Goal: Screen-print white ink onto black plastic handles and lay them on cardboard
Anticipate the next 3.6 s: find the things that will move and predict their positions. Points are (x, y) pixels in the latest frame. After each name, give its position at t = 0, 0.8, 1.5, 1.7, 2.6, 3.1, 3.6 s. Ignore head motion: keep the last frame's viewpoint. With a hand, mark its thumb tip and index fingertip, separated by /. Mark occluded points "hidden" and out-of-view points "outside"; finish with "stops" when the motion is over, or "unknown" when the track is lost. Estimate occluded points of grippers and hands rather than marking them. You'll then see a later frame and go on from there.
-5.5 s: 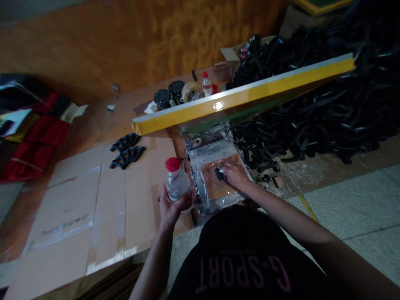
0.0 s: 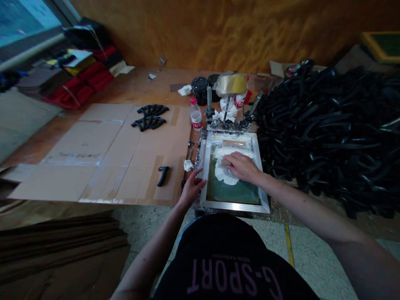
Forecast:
aluminium printing screen with yellow edge: (233, 172) (242, 167) (260, 135) (266, 114) (270, 101) (272, 107) (275, 106)
small ink squeegee: (226, 163) (231, 130) stops
left hand: (207, 180)/(202, 170) (202, 163)/(203, 160) (202, 117)/(207, 124) (199, 104)/(206, 115) (173, 88)/(189, 59) unknown
right hand: (228, 167)/(224, 163) (275, 152)/(269, 149) (283, 126)/(278, 123) (285, 119)/(273, 125) unknown

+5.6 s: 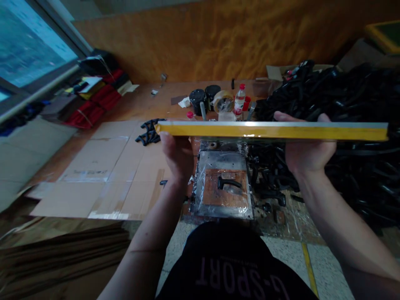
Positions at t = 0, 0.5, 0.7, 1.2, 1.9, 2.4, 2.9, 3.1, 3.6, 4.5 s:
aluminium printing screen with yellow edge: (262, 130) (238, 184) (235, 186) stops
left hand: (150, 137)/(188, 129) (195, 187)/(195, 174) (204, 193)/(198, 180) stops
right hand: (327, 115)/(289, 118) (278, 180)/(278, 169) (271, 185)/(269, 178) (269, 186)/(268, 179) (271, 185)/(271, 179) (270, 185)/(271, 179) (271, 186)/(272, 178) (271, 185)/(272, 179) (272, 186)/(273, 179) (232, 136)/(227, 132)

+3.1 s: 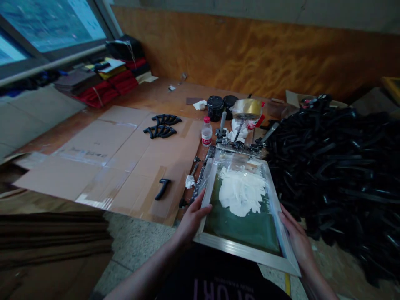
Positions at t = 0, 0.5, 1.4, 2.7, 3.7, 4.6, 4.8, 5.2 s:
aluminium printing screen with yellow edge: (243, 205) (244, 205) (242, 206) (238, 202) (239, 204) (237, 200) stops
right hand: (281, 212)/(279, 204) (281, 213)/(280, 204) (248, 152)/(243, 147) (232, 144)/(240, 144) (234, 147)/(236, 144) (220, 139)/(229, 142) (222, 145)/(222, 142) (220, 143)/(227, 144)

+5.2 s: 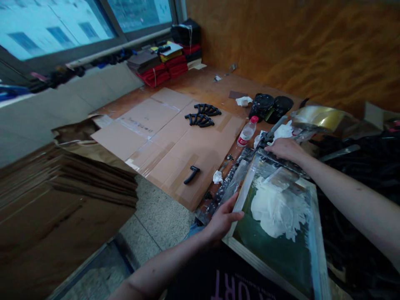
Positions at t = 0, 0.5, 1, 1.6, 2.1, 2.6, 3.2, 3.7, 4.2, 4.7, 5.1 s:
aluminium printing screen with yellow edge: (279, 222) (278, 222) (277, 216) (274, 217) (266, 220) (263, 218) (261, 217) (261, 216) (260, 216) (261, 215) (263, 218)

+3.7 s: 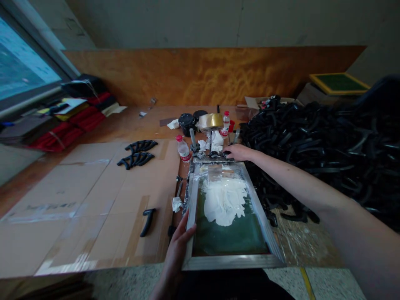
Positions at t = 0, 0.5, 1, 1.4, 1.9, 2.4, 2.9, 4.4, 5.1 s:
aluminium printing screen with yellow edge: (227, 212) (226, 213) (226, 211) (229, 212) (234, 204) (244, 180) (247, 190) stops
small white paper scrap: hidden hidden hidden hidden hidden hidden (184, 147) (192, 137) (199, 118)
left hand: (195, 224)/(188, 211) (196, 224)/(186, 211) (196, 225)/(188, 210) (195, 225)/(189, 209) (186, 217)/(189, 202) (172, 179)/(188, 174) (169, 173)/(171, 171) (199, 140)/(202, 138) (202, 125)/(205, 123)
right hand: (223, 158)/(223, 154) (223, 156)/(223, 153) (222, 156)/(223, 153) (221, 155)/(227, 154) (239, 149)/(238, 147) unknown

